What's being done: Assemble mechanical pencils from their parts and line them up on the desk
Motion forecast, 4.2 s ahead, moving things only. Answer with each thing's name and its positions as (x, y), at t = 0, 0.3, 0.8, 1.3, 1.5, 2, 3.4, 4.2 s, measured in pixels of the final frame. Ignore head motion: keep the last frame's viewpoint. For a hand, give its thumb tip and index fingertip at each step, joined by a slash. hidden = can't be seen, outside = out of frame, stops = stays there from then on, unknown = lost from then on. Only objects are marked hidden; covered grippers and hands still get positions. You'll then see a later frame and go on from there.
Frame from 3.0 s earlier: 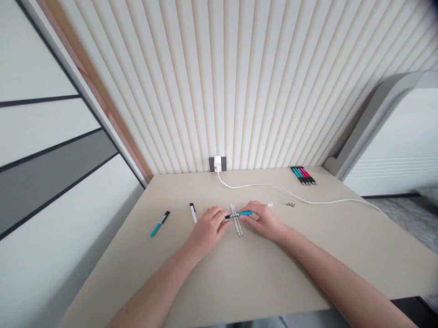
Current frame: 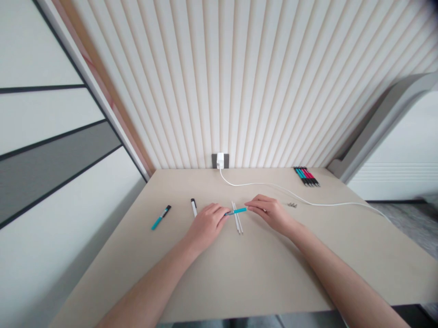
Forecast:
white inner lead tube: (238, 218) (238, 218) (238, 218) (238, 218) (238, 218) (238, 218) (238, 217) (247, 207)
left hand: (227, 217)/(231, 214) (227, 217)/(231, 215) (228, 219)/(233, 215) (228, 218)/(231, 215) (228, 218)/(231, 216) (229, 219)/(232, 215) (224, 212)/(226, 209) (221, 213)/(222, 213)
right hand: (251, 209)/(244, 208) (250, 211)/(243, 209) (249, 213)/(243, 209) (248, 214)/(241, 207) (248, 214)/(241, 208) (247, 216)/(242, 212) (243, 225)/(238, 227) (252, 211)/(254, 215)

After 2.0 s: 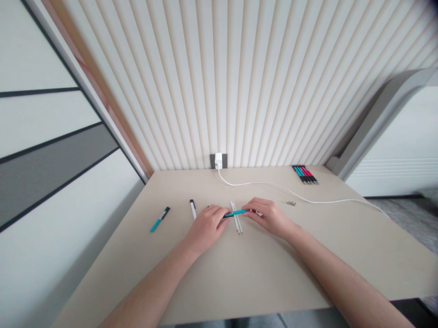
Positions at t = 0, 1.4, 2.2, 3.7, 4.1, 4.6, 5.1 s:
turquoise mechanical pencil barrel: (235, 213) (231, 206) (229, 209) (220, 204) (228, 209) (224, 207) (220, 204)
white inner lead tube: (237, 219) (237, 217) (247, 207) (242, 200) (242, 207) (241, 206) (237, 200)
left hand: (228, 219)/(231, 215) (223, 213)/(225, 209) (220, 214)/(222, 214) (213, 209)/(214, 209) (220, 214)/(221, 213) (217, 212)/(219, 212) (213, 209)/(214, 209)
right hand: (246, 216)/(241, 212) (243, 225)/(238, 227) (251, 211)/(253, 214) (254, 200)/(250, 202) (248, 208)/(242, 205) (249, 207)/(246, 208) (257, 206)/(260, 208)

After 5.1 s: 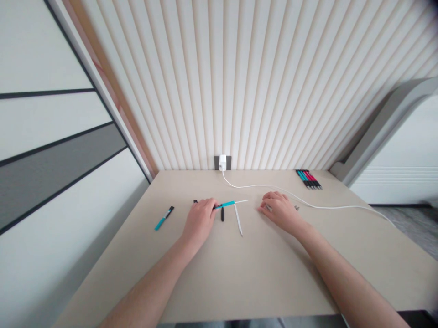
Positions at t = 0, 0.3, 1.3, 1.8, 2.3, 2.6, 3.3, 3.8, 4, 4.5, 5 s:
turquoise mechanical pencil barrel: (224, 205) (225, 206) (226, 208) (230, 210) (217, 196) (213, 194) (219, 201) stops
white inner lead tube: (240, 201) (241, 203) (242, 206) (244, 208) (229, 191) (225, 190) (232, 199) stops
black pencil grip: (222, 214) (222, 214) (222, 214) (222, 214) (222, 214) (222, 212) (253, 196) stops
small metal spring: hidden (257, 207) (251, 204) (250, 207) (245, 204) (243, 202) (238, 198) stops
left hand: (217, 210)/(217, 209) (217, 210)/(218, 210) (218, 212)/(219, 212) (223, 214)/(224, 213) (210, 203)/(212, 200) (206, 201)/(208, 199) (211, 205)/(213, 204) stops
right hand: (260, 208)/(263, 210) (259, 207)/(259, 209) (256, 205)/(255, 207) (252, 209)/(248, 208) (254, 203)/(250, 198) (223, 219)/(226, 219) (258, 200)/(250, 196) stops

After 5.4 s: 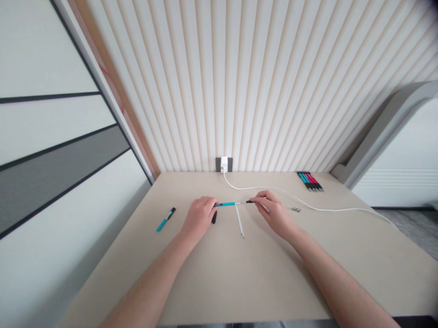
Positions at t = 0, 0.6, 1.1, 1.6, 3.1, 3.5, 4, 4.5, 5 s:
right hand: (258, 204)/(249, 201) (253, 207)/(249, 201) (254, 205)/(248, 200) (253, 205)/(250, 215) (254, 205)/(251, 216) (252, 211)/(252, 222) (293, 200)/(292, 200) (295, 203)/(294, 205) (262, 199)/(260, 198)

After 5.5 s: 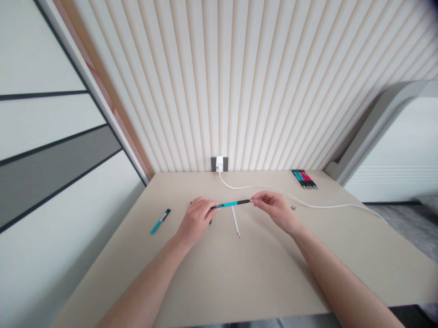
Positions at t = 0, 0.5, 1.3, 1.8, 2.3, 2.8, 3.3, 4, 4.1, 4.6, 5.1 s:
turquoise mechanical pencil barrel: (227, 204) (228, 206) (228, 206) (229, 210) (229, 194) (220, 204) (224, 207) (229, 211) (229, 211) (229, 213) (226, 214)
black pencil grip: (244, 201) (244, 204) (244, 204) (244, 211) (243, 202) (232, 220) (231, 226) (229, 238) (230, 238) (229, 238) (226, 233)
silver cone pencil tip: (252, 200) (251, 203) (251, 203) hidden hidden hidden hidden (229, 248) (230, 248) (228, 248) (226, 244)
left hand: (217, 209)/(220, 208) (219, 212)/(222, 209) (218, 211)/(221, 209) (218, 212)/(222, 208) (215, 201)/(211, 190) (223, 207)/(208, 185) (230, 216)/(220, 189) (234, 219)/(230, 197) (234, 221)/(230, 197) (233, 223)/(230, 198) (232, 219)/(228, 196)
right hand: (255, 201)/(253, 200) (252, 203)/(249, 204) (253, 201)/(252, 214) (251, 211)/(257, 228) (249, 208)/(250, 218) (234, 227)/(241, 233) (229, 234)/(238, 236) (230, 234)/(235, 244) (230, 234)/(234, 244) (229, 233)/(231, 243) (233, 223)/(233, 230)

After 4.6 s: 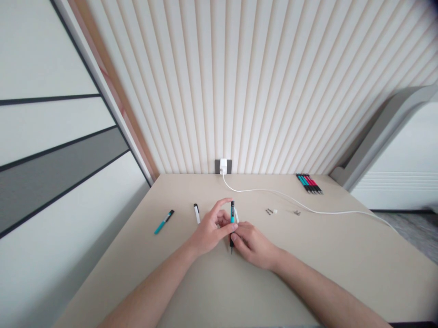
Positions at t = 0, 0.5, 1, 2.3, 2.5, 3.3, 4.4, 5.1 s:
turquoise mechanical pencil barrel: (233, 216) (230, 217) (230, 217) (300, 181) (300, 180) (299, 178) (299, 181) (302, 180)
black pencil grip: (232, 241) (230, 236) (230, 237) hidden hidden (302, 185) (303, 188) (307, 188)
left hand: (237, 226)/(234, 201) (235, 221)/(232, 199) (236, 222)/(232, 199) (230, 225)/(236, 227) (231, 228)/(238, 230) (228, 227)/(237, 229) (223, 220)/(226, 221) (174, 210)/(174, 211)
right hand: (233, 236)/(235, 247) (237, 226)/(236, 233) (236, 228)/(237, 236) (305, 191)/(307, 194) (304, 191)/(306, 193) (305, 191)/(303, 195) (306, 192)/(309, 198) (258, 198)/(258, 205)

